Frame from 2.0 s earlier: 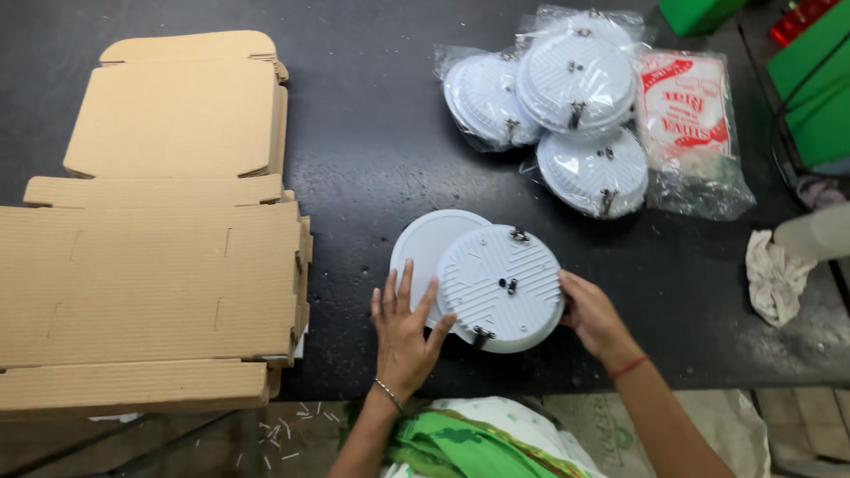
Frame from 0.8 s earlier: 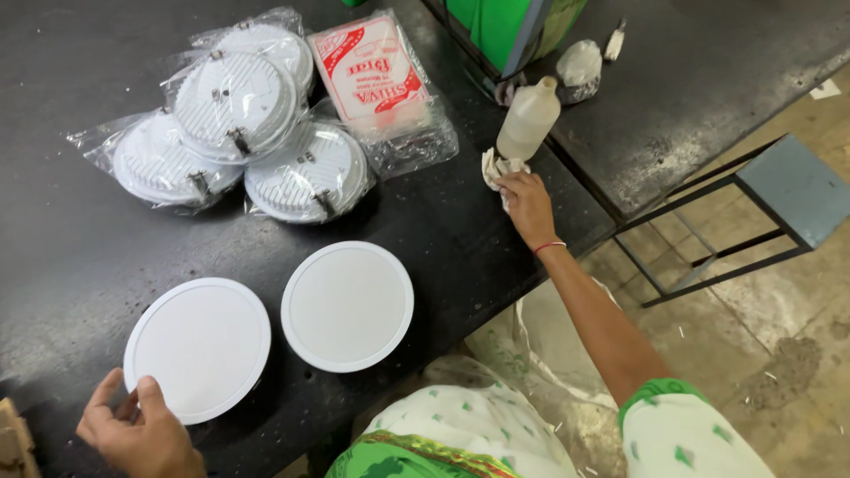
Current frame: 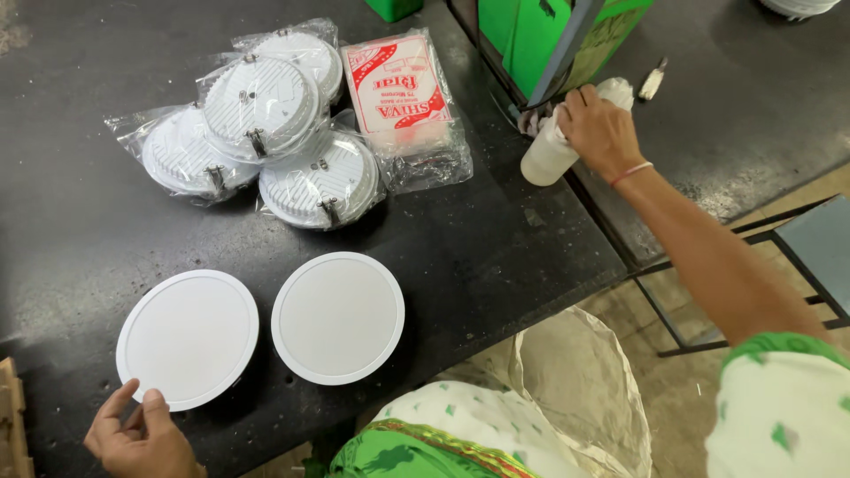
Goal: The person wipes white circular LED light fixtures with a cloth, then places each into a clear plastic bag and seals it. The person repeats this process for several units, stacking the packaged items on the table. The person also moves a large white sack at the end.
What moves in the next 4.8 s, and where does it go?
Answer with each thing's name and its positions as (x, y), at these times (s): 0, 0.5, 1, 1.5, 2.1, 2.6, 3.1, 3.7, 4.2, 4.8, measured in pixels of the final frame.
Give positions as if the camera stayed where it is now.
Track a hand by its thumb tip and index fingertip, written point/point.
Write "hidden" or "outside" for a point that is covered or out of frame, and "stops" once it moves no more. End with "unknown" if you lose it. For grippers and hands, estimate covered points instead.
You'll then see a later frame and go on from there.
white round LED light fixture: (337, 317) (337, 317) (337, 317) (339, 314) (341, 312) (342, 311) (341, 313) (378, 273) (369, 279) (369, 279)
white round LED light fixture: (187, 340) (187, 340) (187, 340) (187, 340) (187, 340) (187, 340) (187, 340) (187, 340) (205, 328) (213, 324)
off-white wiping cloth: (564, 122) (604, 189) (555, 128) (363, 284) (396, 269) (377, 323) (360, 245) (405, 230) (277, 264) (239, 345)
translucent plastic bottle: (551, 150) (626, 147) (538, 162) stops
left hand: (156, 398)/(142, 390) (125, 405)/(113, 402) (298, 369)/(295, 360) (325, 351)/(311, 323) (333, 354)/(319, 323) (327, 360)/(314, 323) (326, 358)/(310, 322) (365, 329)/(352, 288) (221, 370)/(191, 352) (220, 368)/(199, 345)
right hand: (559, 110)/(572, 108) (640, 160)/(623, 149) (558, 112)/(571, 123) (384, 308)/(368, 285) (390, 306)/(387, 264) (399, 359)/(362, 333) (370, 284)/(346, 257) (420, 258)/(403, 240) (299, 288)/(279, 269) (270, 378)/(231, 369)

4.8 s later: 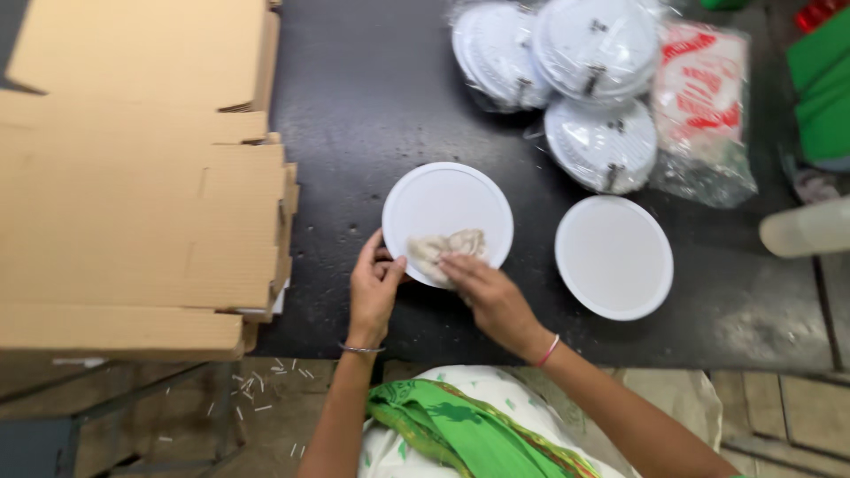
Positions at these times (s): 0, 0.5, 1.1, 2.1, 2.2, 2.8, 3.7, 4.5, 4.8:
off-white wiping cloth: (444, 251) (594, 231) (748, 265) stops
clear plastic bag: hidden hidden hidden hidden hidden hidden (693, 172) (729, 269) (547, 261)
left hand: (404, 259)/(388, 228) (375, 250)/(348, 214) (605, 260)/(614, 241) (654, 181)/(670, 146) (652, 182)/(669, 145) (653, 175)/(667, 145) (660, 176)/(671, 136) (760, 183)/(731, 173) (550, 199)/(530, 204)
right hand: (462, 295)/(438, 270) (607, 277)/(607, 250) (660, 172)/(662, 148) (664, 143)/(666, 142) (665, 144)/(667, 140) (673, 152)/(676, 135) (687, 191)/(692, 187) (771, 160)/(762, 157) (643, 191)/(640, 174)

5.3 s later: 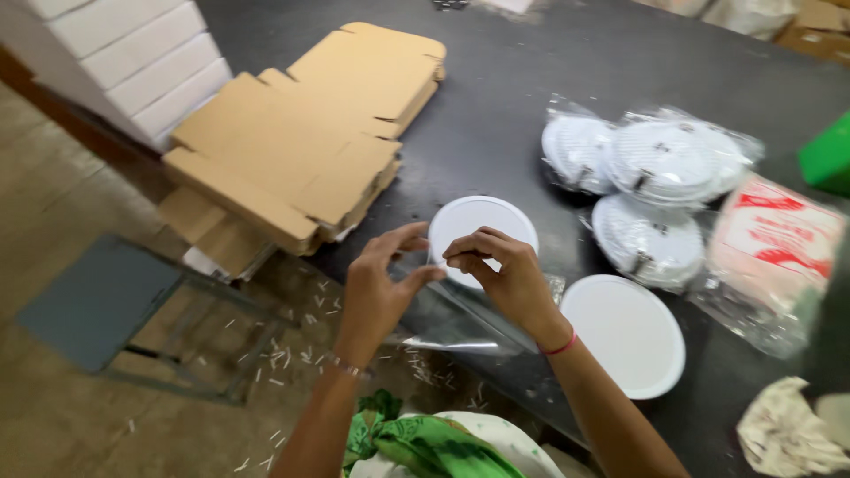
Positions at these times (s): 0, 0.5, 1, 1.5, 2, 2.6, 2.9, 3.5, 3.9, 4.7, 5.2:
white round LED light fixture: (483, 235) (483, 235) (483, 235) (483, 235) (483, 235) (493, 236) (552, 218) (580, 355) (574, 326) (469, 289) (465, 280)
clear plastic bag: (458, 308) (394, 307) (390, 317) (380, 337) (385, 329) (426, 156) (447, 207) (498, 249) (483, 230) (426, 296) (454, 279)
left hand: (449, 281)/(418, 222) (382, 255)/(382, 251) (366, 246)/(375, 259) (350, 293)/(335, 324) (315, 287)/(349, 276) (358, 182)/(363, 185) (403, 236)/(435, 187) (449, 270)/(473, 211) (462, 263)/(489, 206) (503, 310)/(501, 273) (554, 277)/(557, 279)
right hand: (459, 263)/(453, 255) (424, 267)/(421, 259) (418, 290)/(414, 297) (457, 304)/(446, 317) (432, 318)/(429, 325) (483, 276)/(480, 246) (594, 232)/(590, 231) (667, 332)/(641, 320) (661, 318)/(635, 303) (522, 299)/(508, 291) (518, 300)/(507, 287)

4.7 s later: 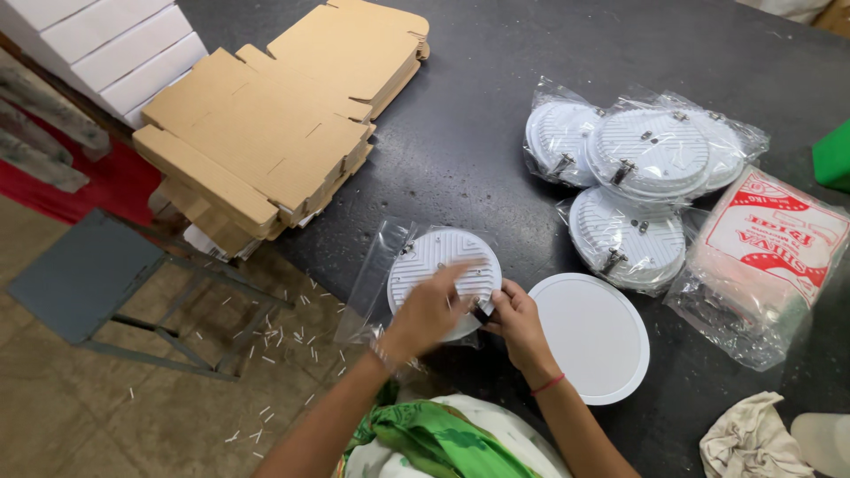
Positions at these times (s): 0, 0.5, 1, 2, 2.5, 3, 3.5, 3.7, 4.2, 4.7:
white round LED light fixture: (445, 280) (441, 271) (460, 238) (441, 309) (445, 301) (455, 300) (457, 304) (453, 305) (457, 302) (494, 227)
clear plastic bag: (392, 285) (426, 269) (461, 251) (442, 298) (448, 290) (459, 296) (461, 304) (458, 305) (461, 307) (490, 232)
left hand: (470, 304)/(472, 266) (530, 271)/(534, 274) (402, 261)/(428, 223) (432, 254)/(434, 252) (461, 243)/(460, 232) (465, 265)/(471, 248) (467, 278)/(466, 266) (460, 273)/(469, 263) (447, 291)/(461, 275) (407, 215)/(423, 197)
right hand: (497, 293)/(485, 284) (493, 293)/(485, 280) (501, 265)/(489, 258) (485, 256)/(466, 262) (476, 284)/(471, 271) (478, 293)/(469, 274) (474, 293)/(481, 286) (473, 288)/(480, 284) (466, 297)/(467, 283) (551, 249)/(554, 248)

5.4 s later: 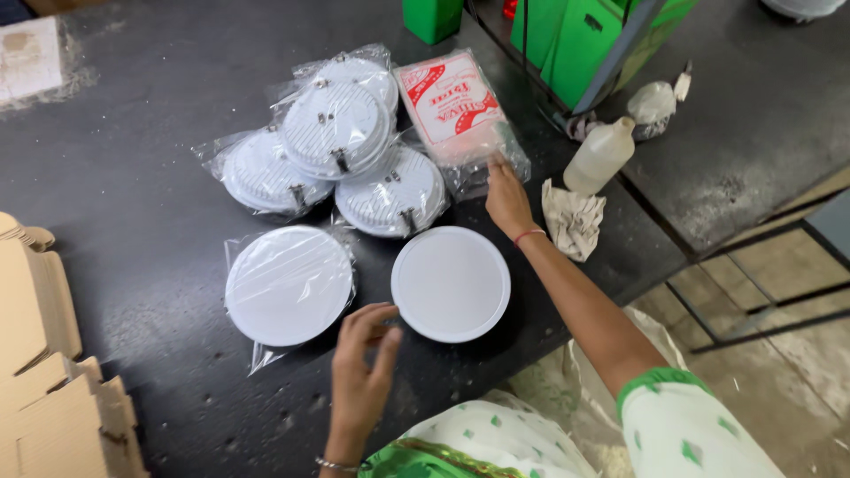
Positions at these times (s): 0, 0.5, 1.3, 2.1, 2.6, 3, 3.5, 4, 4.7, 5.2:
clear plastic bag: hidden hidden hidden (572, 241) (423, 294) (371, 395) (332, 419) (292, 434) (225, 423) (183, 405)
left hand: (393, 331)/(392, 309) (500, 224)/(502, 201) (478, 181)/(475, 156) (496, 184)/(498, 160) (366, 246)/(367, 249) (362, 378)/(250, 346) (221, 423)/(227, 414) (135, 445)/(165, 433) (126, 447)/(87, 418) (180, 460)/outside
right hand: (492, 178)/(490, 153) (489, 146)/(488, 140) (485, 162)/(484, 150) (626, 162)/(623, 166) (471, 225)/(460, 208) (334, 291)/(330, 281) (278, 331)/(274, 330) (293, 346)/(305, 359) (257, 325)/(253, 337) (350, 330)/(310, 320)

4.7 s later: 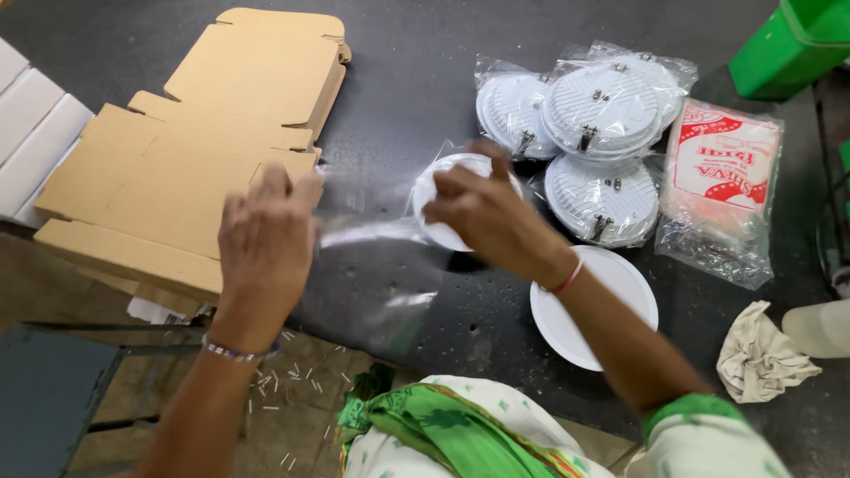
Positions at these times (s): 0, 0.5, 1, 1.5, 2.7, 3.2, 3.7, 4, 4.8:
white round LED light fixture: (594, 308) (594, 308) (583, 309) (601, 308) (490, 339) (505, 319) (492, 315) (497, 325) (520, 316)
clear plastic bag: (372, 259) (369, 224) (414, 285) (409, 286) (425, 372) (426, 330) (458, 297) (492, 306) (523, 323)
left hand: (316, 221)/(314, 185) (339, 256)/(292, 207) (399, 320)/(411, 282) (424, 345)/(435, 286) (460, 282)/(450, 270) (493, 260)/(486, 257) (594, 318)/(584, 319) (609, 356)/(602, 353) (531, 401)/(470, 336)
right hand: (438, 214)/(429, 220) (495, 273)/(479, 241) (634, 367)/(609, 327) (682, 306)/(664, 300) (548, 319)/(532, 321) (548, 288)/(543, 286) (569, 332)/(562, 326) (572, 364)/(549, 351) (580, 340)/(561, 325)

